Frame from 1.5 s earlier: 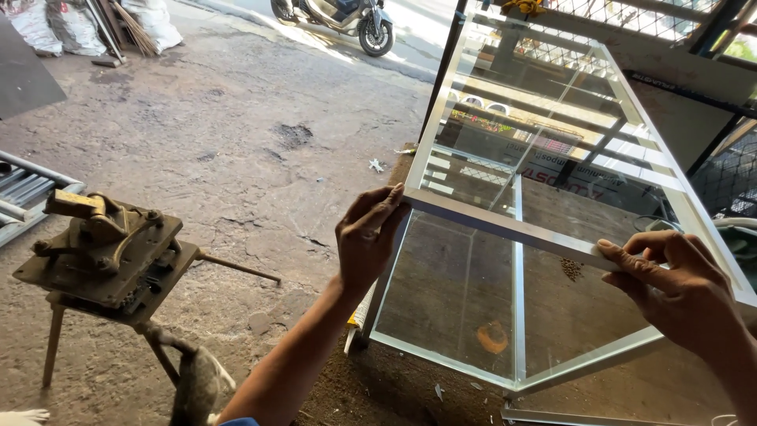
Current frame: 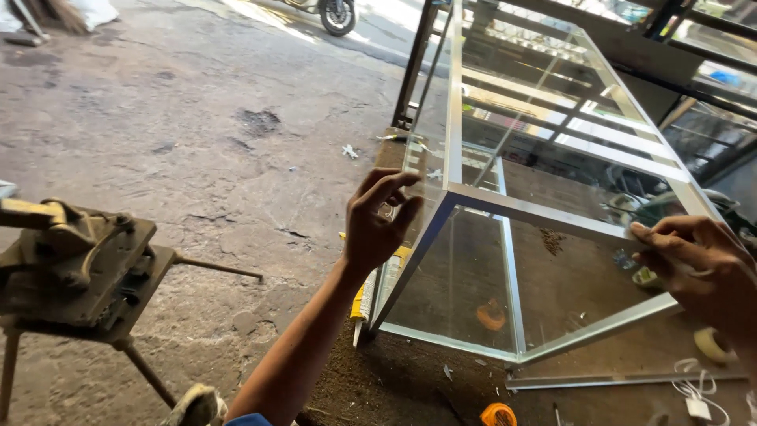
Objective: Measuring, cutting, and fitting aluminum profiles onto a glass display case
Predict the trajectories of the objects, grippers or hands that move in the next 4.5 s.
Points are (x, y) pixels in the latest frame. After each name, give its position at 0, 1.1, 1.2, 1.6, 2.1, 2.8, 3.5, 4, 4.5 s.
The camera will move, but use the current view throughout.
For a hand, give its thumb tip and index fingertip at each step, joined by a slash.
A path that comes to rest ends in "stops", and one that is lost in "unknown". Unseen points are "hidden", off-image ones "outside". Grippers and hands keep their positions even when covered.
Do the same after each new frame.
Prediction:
aluminum angle profile: (580, 224) (658, 245) (640, 244) (595, 228) (585, 226) (585, 226) (584, 224) (609, 235) (626, 234)
left hand: (422, 199)/(420, 179) (591, 233)/(573, 205) (575, 229)/(561, 203) (545, 219)/(532, 197) (523, 208)/(530, 204) (532, 210)/(529, 200) (537, 210)/(538, 200) (597, 216)/(593, 231) (588, 220)/(613, 230)
right hand: (640, 253)/(636, 225) (719, 313)/outside (664, 270)/(700, 242) (620, 248)/(622, 221) (609, 247)/(618, 227) (607, 238)/(612, 226) (609, 238)/(615, 227) (628, 269)/(653, 240) outside

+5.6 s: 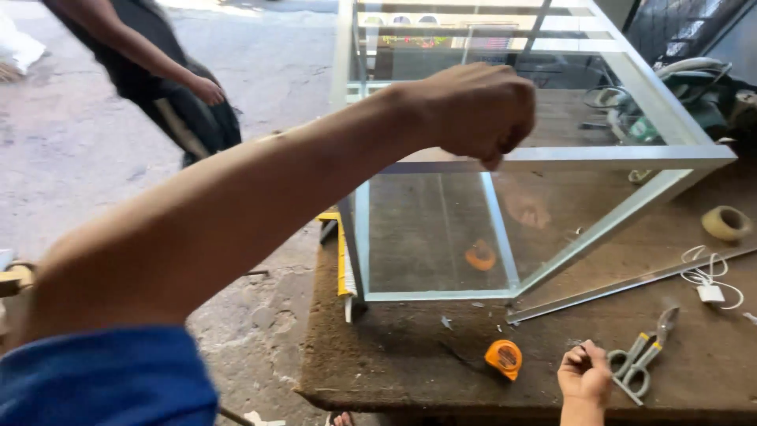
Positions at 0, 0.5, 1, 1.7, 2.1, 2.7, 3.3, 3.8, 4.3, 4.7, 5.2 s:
aluminum angle profile: (538, 157) (514, 170) (507, 176) (509, 177) (512, 178) (512, 177) (509, 177) (508, 179) (509, 186) (535, 172) (142, 244)
ballpoint pen: (584, 354) (528, 368) (414, 238) (389, 232) (390, 235) (395, 236) (395, 236) (399, 239) (505, 326) (532, 404) (449, 424)
left hand: (487, 169)/(495, 154) (496, 180)/(505, 68) (493, 188)/(494, 77) (494, 179)/(506, 80) (492, 181)/(505, 84) (489, 180)/(507, 86) (488, 188)/(503, 90) (487, 188)/(502, 92) (492, 193)/(504, 128) (479, 165)/(503, 159) (181, 349)/(172, 315)
right hand: (585, 344)/(595, 359) (466, 337)/(476, 330) (369, 222)/(370, 220) (349, 203)/(356, 209) (348, 205)/(358, 211) (352, 206)/(359, 210) (347, 206)/(356, 207) (349, 210)/(357, 209) (449, 299)/(447, 302) (502, 382)/(487, 393) (439, 409)/(378, 390)

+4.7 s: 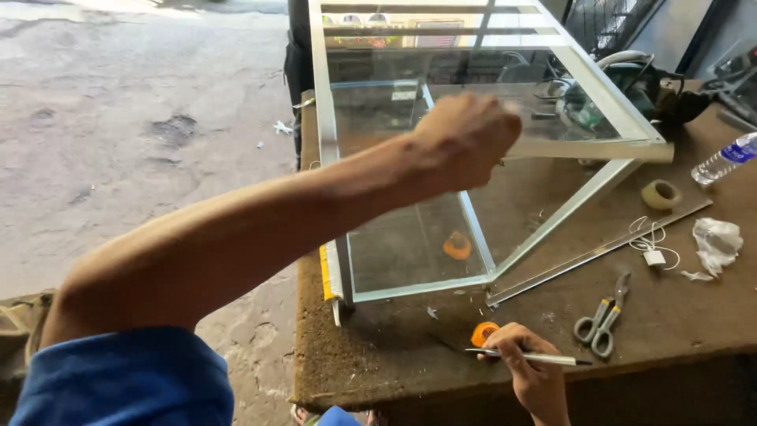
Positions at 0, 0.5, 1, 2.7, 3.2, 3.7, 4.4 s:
aluminum angle profile: (520, 149) (185, 237) outside (581, 424) outside outside (444, 425)
ballpoint pen: (530, 356) (467, 375) (483, 356) (582, 337) (582, 337) (582, 337) (539, 324)
gray and yellow tin snips: (606, 316) (606, 316) (606, 316) hidden hidden hidden (683, 309)
left hand: (470, 146)/(491, 140) (261, 321)/(242, 294) outside (551, 307)/(554, 331) (537, 317)/(542, 333) (545, 315)/(548, 321) (520, 322)/(515, 326)
right hand: (504, 340)/(491, 352) (460, 366)/(400, 360) (459, 374)/(443, 381) unknown

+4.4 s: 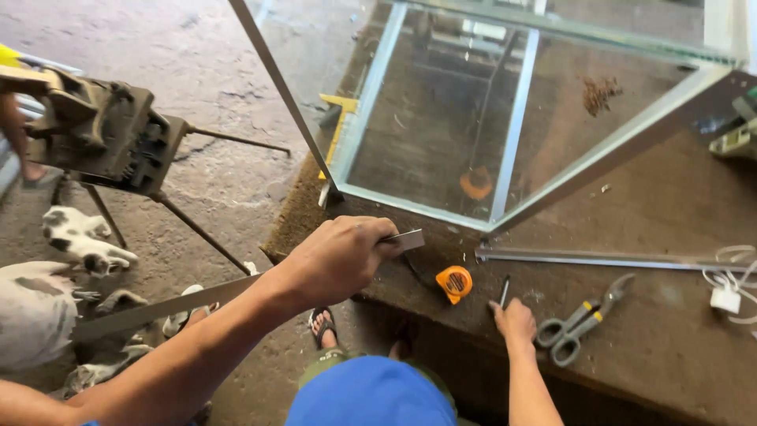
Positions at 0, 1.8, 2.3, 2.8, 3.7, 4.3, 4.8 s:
aluminum angle profile: (237, 288) hidden hidden outside outside (433, 274) (490, 292)
ballpoint pen: (504, 293) outside outside outside outside (551, 295) (546, 288)
right hand: (491, 301)/(509, 310) outside outside outside outside (501, 302)/(498, 307) (554, 339)/(586, 343)

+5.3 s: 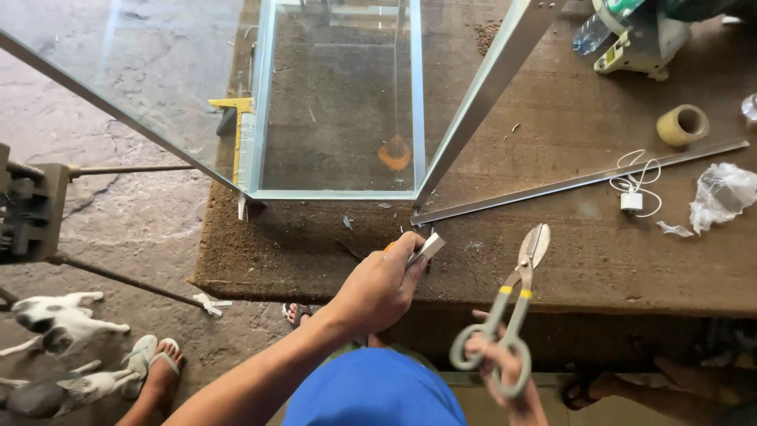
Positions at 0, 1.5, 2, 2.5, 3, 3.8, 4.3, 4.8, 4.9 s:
aluminum angle profile: (423, 253) (436, 257) (434, 254) (429, 251) (426, 253) (435, 253) (402, 270) (304, 314) (306, 332)
gray and yellow tin snips: (511, 302) (446, 336) (447, 345) (443, 340) (444, 342) (444, 331) (515, 264) (497, 254) (497, 254)
left hand: (423, 264)/(419, 263) (438, 270)/(422, 275) (438, 267)/(422, 273) (433, 263)/(417, 271) (430, 262)/(412, 274) (435, 267)/(419, 278) (397, 281)/(411, 270) (294, 302)/(326, 288) (293, 315)/(330, 308)
right hand: (483, 345)/(481, 313) (440, 386)/(433, 340) outside/(432, 338) (433, 422)/(428, 339) (419, 405)/(422, 349) (418, 384)/(424, 371) (503, 290)/(512, 291) (445, 278)/(452, 258) (397, 307)/(389, 264)

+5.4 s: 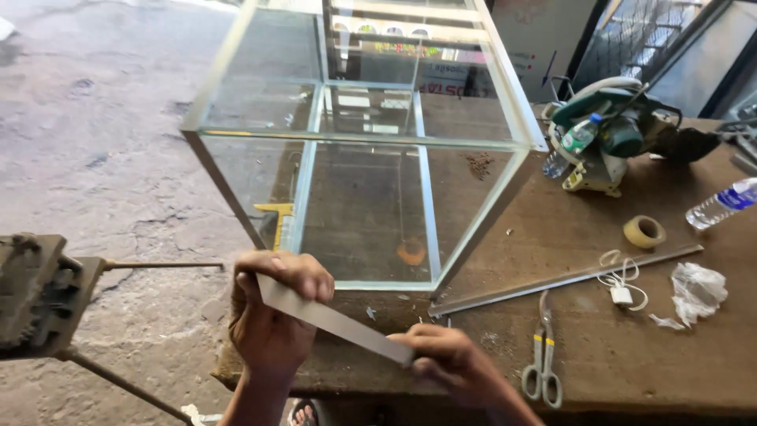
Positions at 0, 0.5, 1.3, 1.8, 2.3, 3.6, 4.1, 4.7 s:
aluminum angle profile: (373, 341) (398, 151) (359, 131) (360, 136) (353, 135) (357, 137) stops
left hand: (248, 281)/(283, 274) (361, 172)/(344, 136) (315, 142)/(297, 119) (316, 145)/(299, 119) (315, 149)/(291, 118) (179, 148)/(168, 129) (183, 131)/(164, 118) (339, 140)/(329, 138)
right hand: (414, 359)/(388, 341) (422, 166)/(413, 134) (382, 142)/(370, 116) (378, 143)/(367, 120) (375, 146)/(364, 122) (370, 148)/(363, 126) (372, 148)/(367, 132) (409, 166)/(398, 136)

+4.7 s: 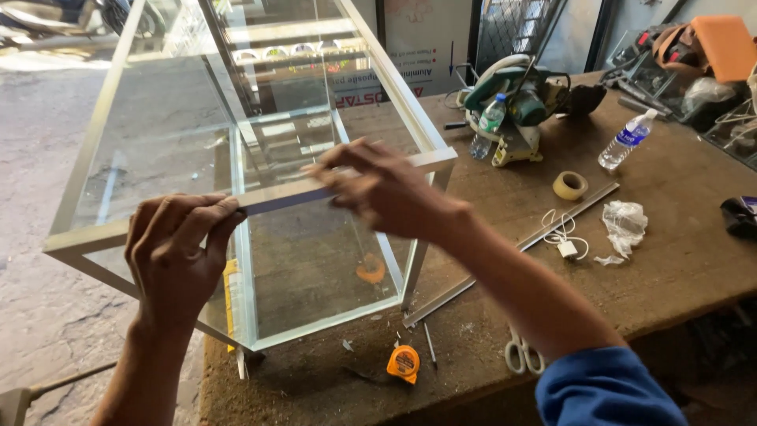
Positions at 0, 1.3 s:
left hand: (248, 206)/(235, 209) (221, 207)/(218, 205)
right hand: (332, 209)/(312, 183) (451, 154)/(449, 148)

